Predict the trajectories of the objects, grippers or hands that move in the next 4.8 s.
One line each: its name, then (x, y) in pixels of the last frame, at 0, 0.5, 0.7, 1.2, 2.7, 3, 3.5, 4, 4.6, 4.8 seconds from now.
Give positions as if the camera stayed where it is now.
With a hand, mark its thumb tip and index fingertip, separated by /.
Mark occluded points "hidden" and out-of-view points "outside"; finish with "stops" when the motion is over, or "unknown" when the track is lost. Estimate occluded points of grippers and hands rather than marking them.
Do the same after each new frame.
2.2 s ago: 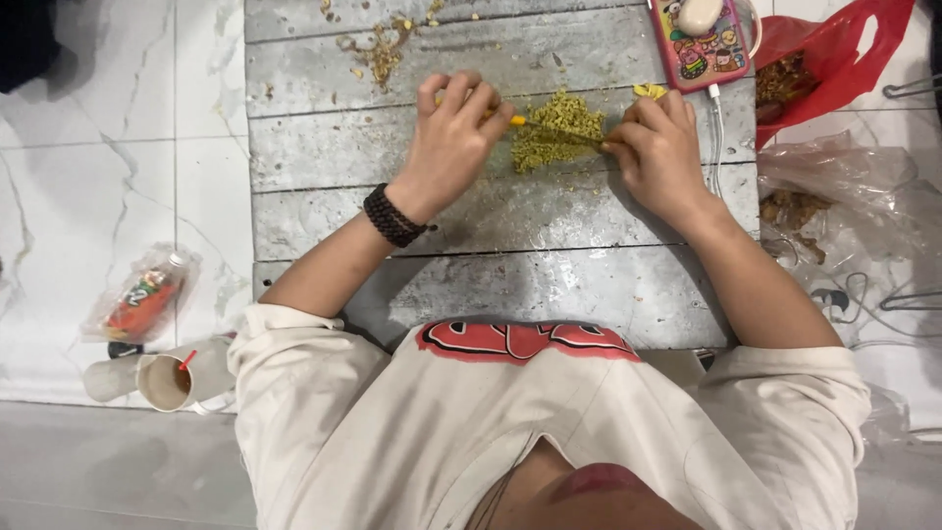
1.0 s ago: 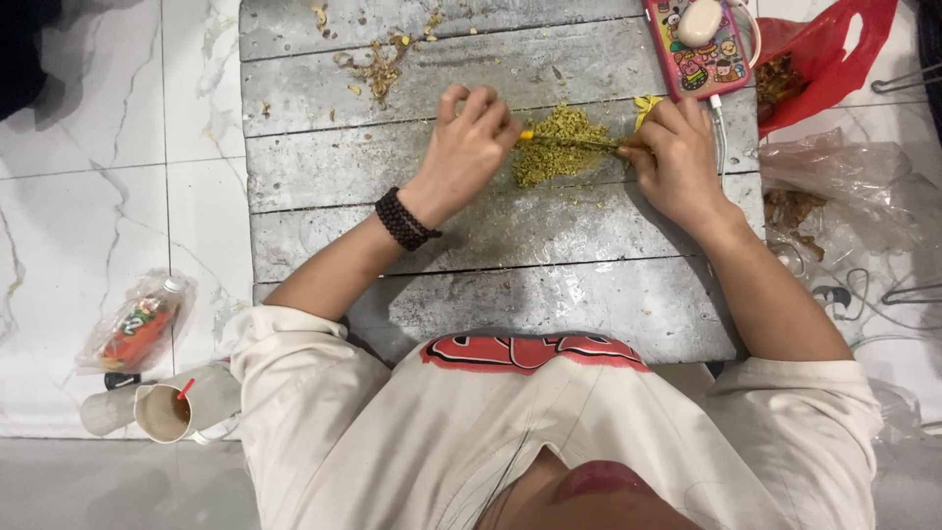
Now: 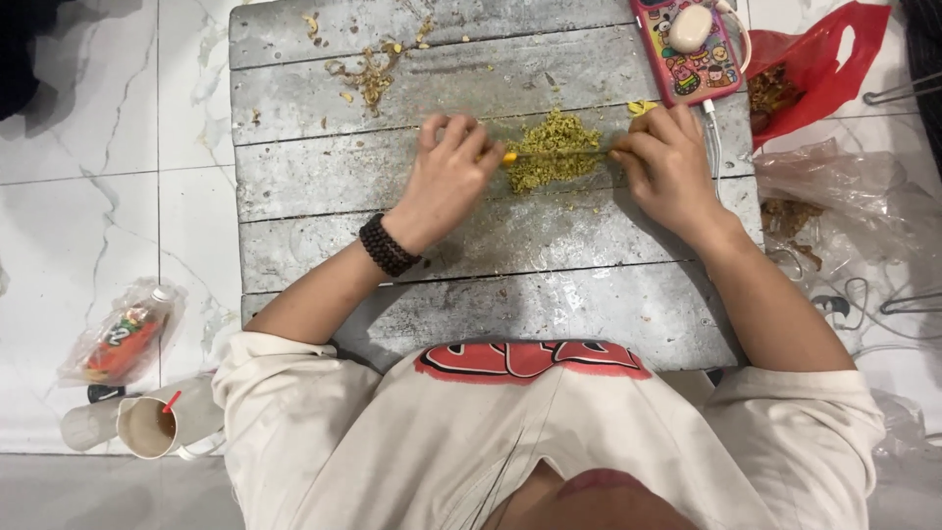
knife with yellow handle: (530, 155) (539, 154) (536, 161) (540, 163) (530, 158) (533, 158) (538, 153) (534, 153) (549, 102) (533, 119)
left hand: (489, 152)/(497, 153) (500, 148)/(508, 148) (496, 157)/(501, 157) (497, 158)/(505, 157) (491, 157)/(503, 152) (490, 155)/(503, 155) (495, 144)/(513, 143) (492, 151)/(510, 146) (519, 88)/(529, 77) (503, 114)/(509, 98)

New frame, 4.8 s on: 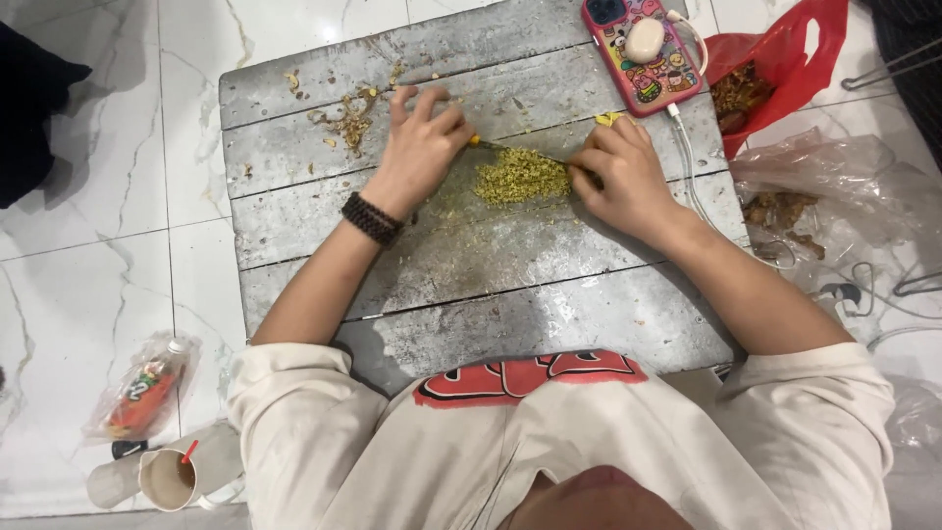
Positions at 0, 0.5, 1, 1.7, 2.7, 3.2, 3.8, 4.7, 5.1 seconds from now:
knife with yellow handle: (495, 146) (484, 177) (495, 183) (488, 176) (480, 182) (415, 157) (450, 177) (457, 189) (487, 187)
left hand: (467, 145)/(471, 129) (447, 178)/(454, 177) (458, 191)/(469, 184) (445, 182)/(460, 173) (443, 193)/(453, 177) (377, 173)/(386, 159) (417, 205)/(433, 178) (438, 214)/(442, 185) (450, 211)/(462, 194)
right hand: (575, 170)/(569, 163) (564, 171)/(568, 171) (576, 163)/(576, 163) (574, 159)/(564, 171) (568, 168)/(555, 167) (580, 150)/(564, 140) (653, 182)/(628, 165) (636, 196)/(624, 181) (570, 160)/(562, 147)

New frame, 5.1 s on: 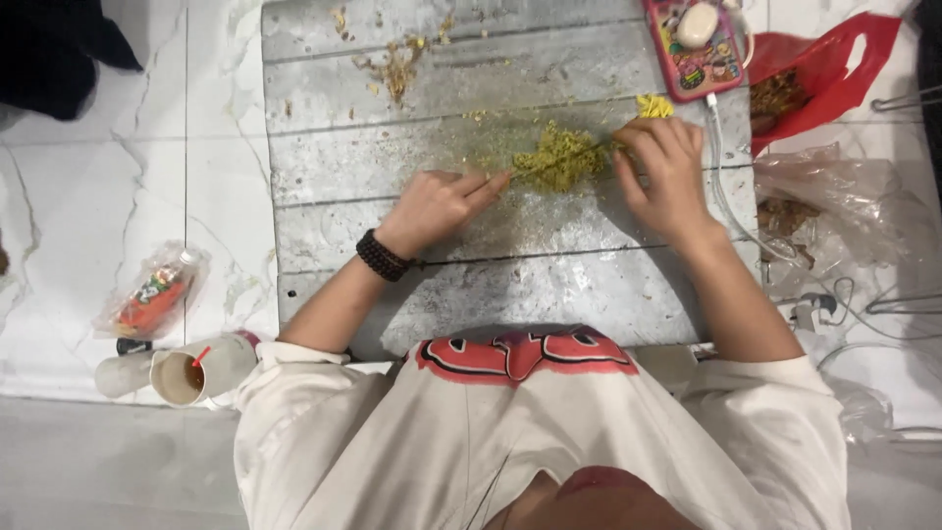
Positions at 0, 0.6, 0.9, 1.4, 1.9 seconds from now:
knife with yellow handle: (531, 169) (511, 173) (491, 158) (500, 165) (507, 171)
pile of minced yellow-green ginger: (561, 158) (545, 140) stops
left hand: (490, 189)/(505, 173) (478, 190)/(487, 177) (460, 182)/(466, 166) (469, 191)/(480, 176) (468, 197)/(485, 179)

